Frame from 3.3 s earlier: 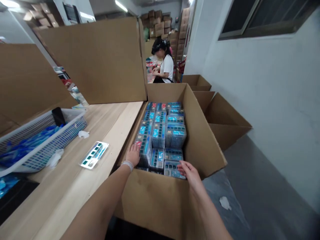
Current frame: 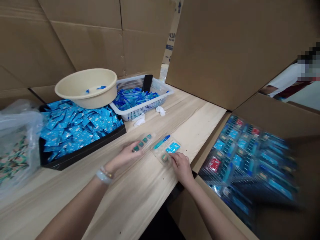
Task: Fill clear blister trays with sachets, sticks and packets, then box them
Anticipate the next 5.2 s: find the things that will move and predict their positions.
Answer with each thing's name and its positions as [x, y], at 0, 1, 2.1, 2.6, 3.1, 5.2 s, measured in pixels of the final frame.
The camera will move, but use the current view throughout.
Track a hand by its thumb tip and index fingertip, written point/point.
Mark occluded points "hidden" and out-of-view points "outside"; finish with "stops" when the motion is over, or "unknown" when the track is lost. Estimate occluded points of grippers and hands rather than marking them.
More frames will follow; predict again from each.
filled blister pack with blue sachet: [166, 149] [166, 148] [169, 146] [171, 142] [169, 148] [271, 144]
clear insert with green squares: [142, 143] [135, 155] hidden hidden hidden hidden
left hand: [144, 151]/[141, 141] [161, 165]/[164, 159] [173, 159]/[166, 138] [177, 153]/[169, 134] [157, 136]/[150, 131] unknown
right hand: [171, 158]/[168, 155] [165, 158]/[166, 161] [186, 158]/[183, 158] [186, 153]/[182, 153] [180, 146]/[182, 138] [276, 152]/[279, 154]

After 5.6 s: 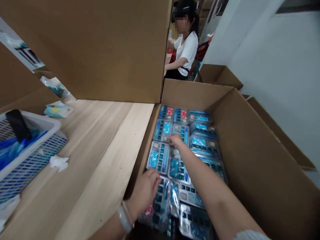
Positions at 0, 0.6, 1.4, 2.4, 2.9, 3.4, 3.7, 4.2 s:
left hand: [161, 180]/[163, 184] [160, 140]/[160, 139] [161, 152]/[163, 159] unknown
right hand: [166, 136]/[168, 136] [166, 138]/[167, 132] [162, 158]/[159, 156] [191, 197]/[191, 208] [145, 203]/[145, 199] [146, 205]/[146, 199] [147, 206]/[145, 199] [153, 207]/[148, 200]

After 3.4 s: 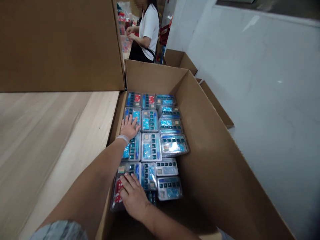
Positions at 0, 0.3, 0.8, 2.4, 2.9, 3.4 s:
left hand: [140, 126]/[136, 117] [138, 133]/[135, 122] [108, 183]/[103, 166] unknown
right hand: [121, 196]/[121, 191] [122, 197]/[120, 191] [128, 195]/[121, 191] unknown

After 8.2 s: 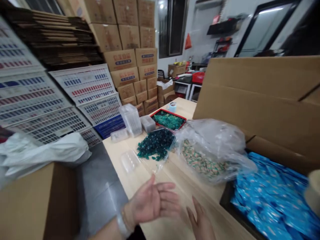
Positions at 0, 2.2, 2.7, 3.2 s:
stack of clear blister trays: [120, 135] [216, 223] [207, 211] outside
left hand: [162, 183]/[176, 193] [204, 235]/[222, 218] [203, 230]/[212, 201] outside/[212, 237]

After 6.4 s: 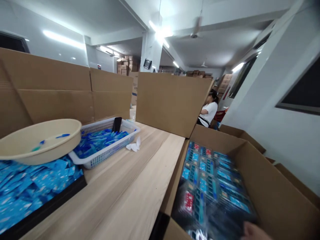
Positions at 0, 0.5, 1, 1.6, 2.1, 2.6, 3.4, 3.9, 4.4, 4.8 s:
stack of clear blister trays: hidden outside outside outside outside outside outside [89, 231] [85, 193] [92, 184]
clear blister tray: hidden [111, 189] [123, 155] [109, 171] stops
clear blister tray: hidden hidden hidden hidden hidden [131, 192] [128, 163] stops
clear blister tray: hidden hidden hidden hidden hidden hidden outside [139, 193] [147, 175] [149, 178]

